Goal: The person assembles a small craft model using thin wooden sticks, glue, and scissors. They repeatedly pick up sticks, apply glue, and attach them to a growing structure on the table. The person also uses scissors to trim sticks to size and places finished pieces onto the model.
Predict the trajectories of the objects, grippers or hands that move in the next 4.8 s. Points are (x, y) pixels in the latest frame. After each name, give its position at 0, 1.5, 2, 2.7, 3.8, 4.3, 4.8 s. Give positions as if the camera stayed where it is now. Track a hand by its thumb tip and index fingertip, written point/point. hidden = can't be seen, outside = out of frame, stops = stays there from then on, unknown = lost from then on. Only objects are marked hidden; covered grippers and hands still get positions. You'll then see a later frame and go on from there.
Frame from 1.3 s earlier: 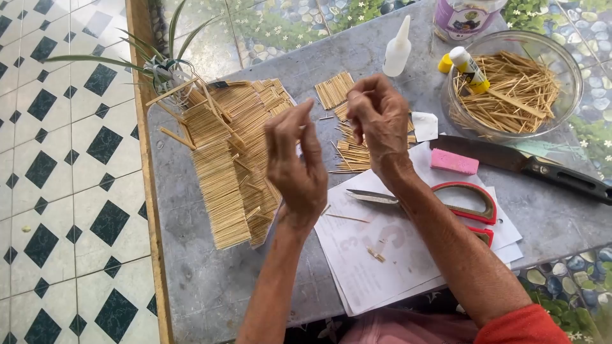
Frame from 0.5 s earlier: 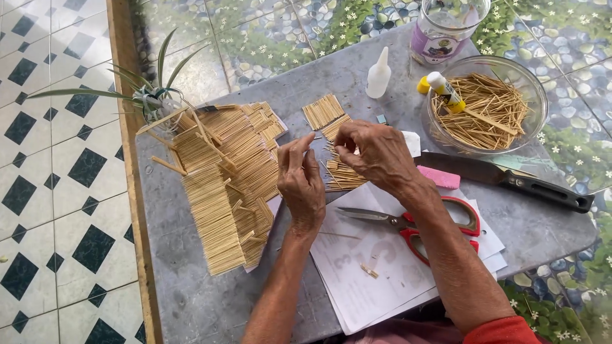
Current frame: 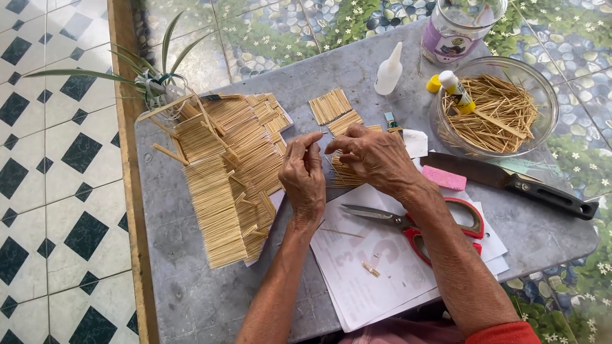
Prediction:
left hand: (312, 141)/(321, 135) (340, 145)/(335, 143) (338, 143)/(335, 141) (326, 143)/(325, 142) (329, 147)/(329, 145) (328, 146)/(330, 150) (322, 146)/(322, 150)
right hand: (341, 157)/(333, 152) (341, 143)/(339, 117) (343, 146)/(335, 121) (329, 144)/(332, 142) (324, 148)/(329, 155) (331, 150)/(327, 135) (333, 144)/(328, 135)

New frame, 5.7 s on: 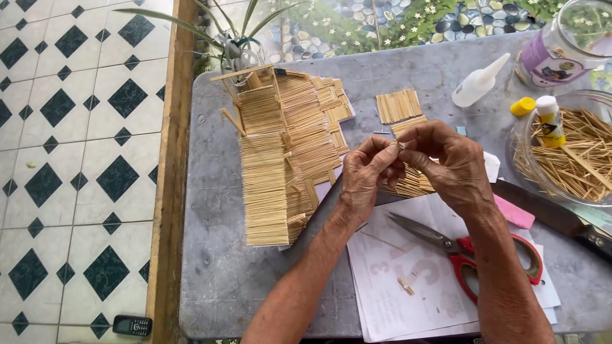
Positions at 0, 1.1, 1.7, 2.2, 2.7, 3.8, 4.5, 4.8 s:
tiny wooden stick piece: (400, 144) (406, 155) (416, 155) hidden hidden (411, 151) stops
small dark green block: (467, 144) (467, 144) (466, 145) (465, 145) (455, 137) (407, 151) (407, 152) hidden
left hand: (395, 148)/(395, 150) (406, 154)/(400, 153) (414, 156)/(413, 155) (427, 160)/(426, 157) (428, 168)/(431, 164) (409, 152)/(405, 152) stops
right hand: (399, 153)/(404, 137) (428, 138)/(434, 130) (480, 127)/(475, 129) (477, 149)/(471, 143) (457, 139)/(463, 134) (414, 155)/(417, 150) (413, 150)/(416, 142) (413, 151)/(413, 144)

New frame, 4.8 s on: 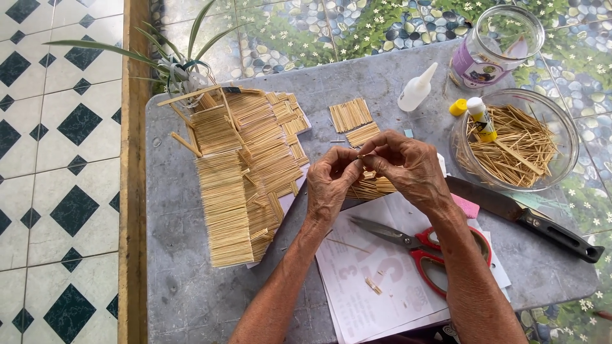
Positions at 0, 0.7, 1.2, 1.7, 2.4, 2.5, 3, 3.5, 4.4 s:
right hand: (364, 156)/(363, 149) (363, 157)/(365, 152) (370, 156)/(373, 154) (369, 173)/(369, 176) (365, 172)/(365, 155) (367, 170)/(364, 155) (370, 162)/(369, 158) (373, 148)/(377, 147) (360, 155)/(363, 158)

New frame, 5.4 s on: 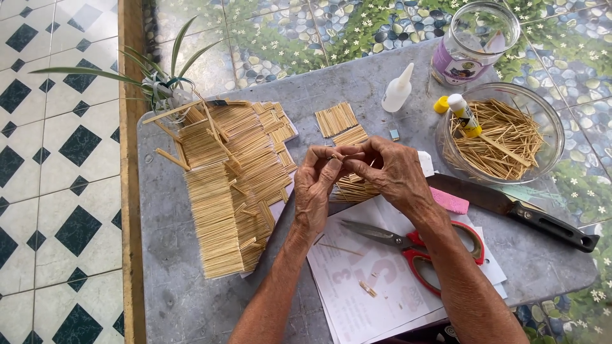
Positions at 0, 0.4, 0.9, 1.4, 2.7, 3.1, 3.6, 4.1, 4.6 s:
left hand: (339, 153)/(341, 155) (347, 164)/(349, 164) (348, 159)/(350, 161) (331, 154)/(330, 153) (323, 154)/(323, 154) stops
right hand: (343, 163)/(355, 160) (361, 167)/(357, 165) (347, 159)/(351, 160) (354, 158)/(354, 159) (355, 170)/(350, 168) (359, 169)/(351, 172) (345, 172)/(345, 172) (343, 169)/(345, 167) (341, 172)/(351, 171)

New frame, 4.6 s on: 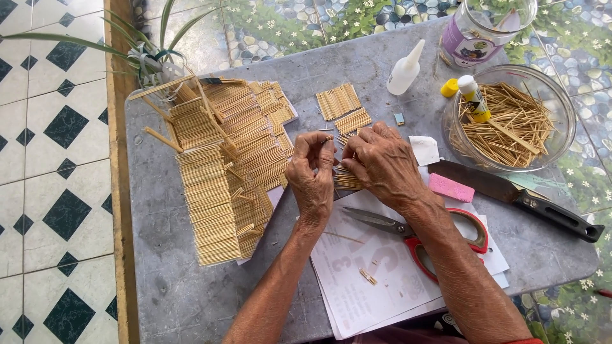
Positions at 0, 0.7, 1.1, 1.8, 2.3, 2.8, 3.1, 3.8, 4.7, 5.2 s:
left hand: (327, 139)/(327, 139) (338, 144)/(338, 145) (345, 143)/(343, 144) (355, 152)/(357, 152) (361, 165)/(365, 165) (379, 184)/(385, 180) (365, 283)/(356, 284) (115, 161)/(114, 162) (138, 154)/(138, 155) (136, 153)/(131, 152)
right hand: (342, 159)/(354, 158) (353, 147)/(349, 126) (348, 154)/(341, 141) (376, 132)/(379, 107) (357, 116)/(358, 94) (348, 117)/(348, 97) (342, 127)/(341, 108) (292, 180)/(283, 169) (289, 179)/(280, 168) (295, 172)/(288, 159)

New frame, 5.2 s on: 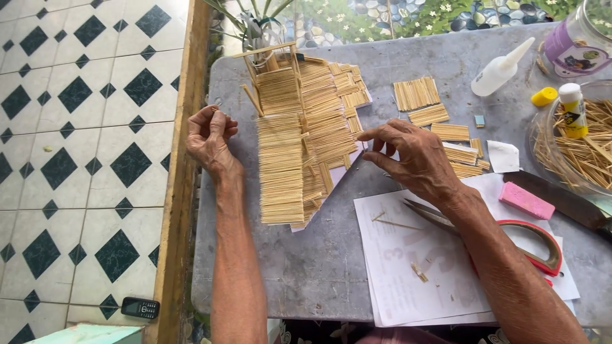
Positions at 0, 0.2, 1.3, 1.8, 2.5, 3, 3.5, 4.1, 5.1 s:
small dark green block: hidden (220, 113) (402, 249) (390, 295) (388, 322) hidden hidden (367, 295) hidden
short glued bundle of stick offcuts: (420, 272) (420, 272) (420, 272) (405, 276) (382, 282) hidden hidden (386, 266) (396, 278)
left hand: (221, 110)/(216, 109) (215, 112)/(211, 110) (400, 245)/(395, 238) (389, 292)/(377, 272) (384, 321)/(377, 299) (388, 325)/(408, 324) (386, 329)/(404, 322) (365, 294)/(365, 280) (406, 321)/(399, 312)
right hand: (366, 153)/(362, 139) (367, 152)/(364, 137) (426, 246)/(426, 233) (407, 271)/(402, 270) (395, 325)/(396, 322) (390, 316)/(390, 313) (390, 310)/(385, 314) (407, 301)/(403, 306) (417, 325)/(415, 314)

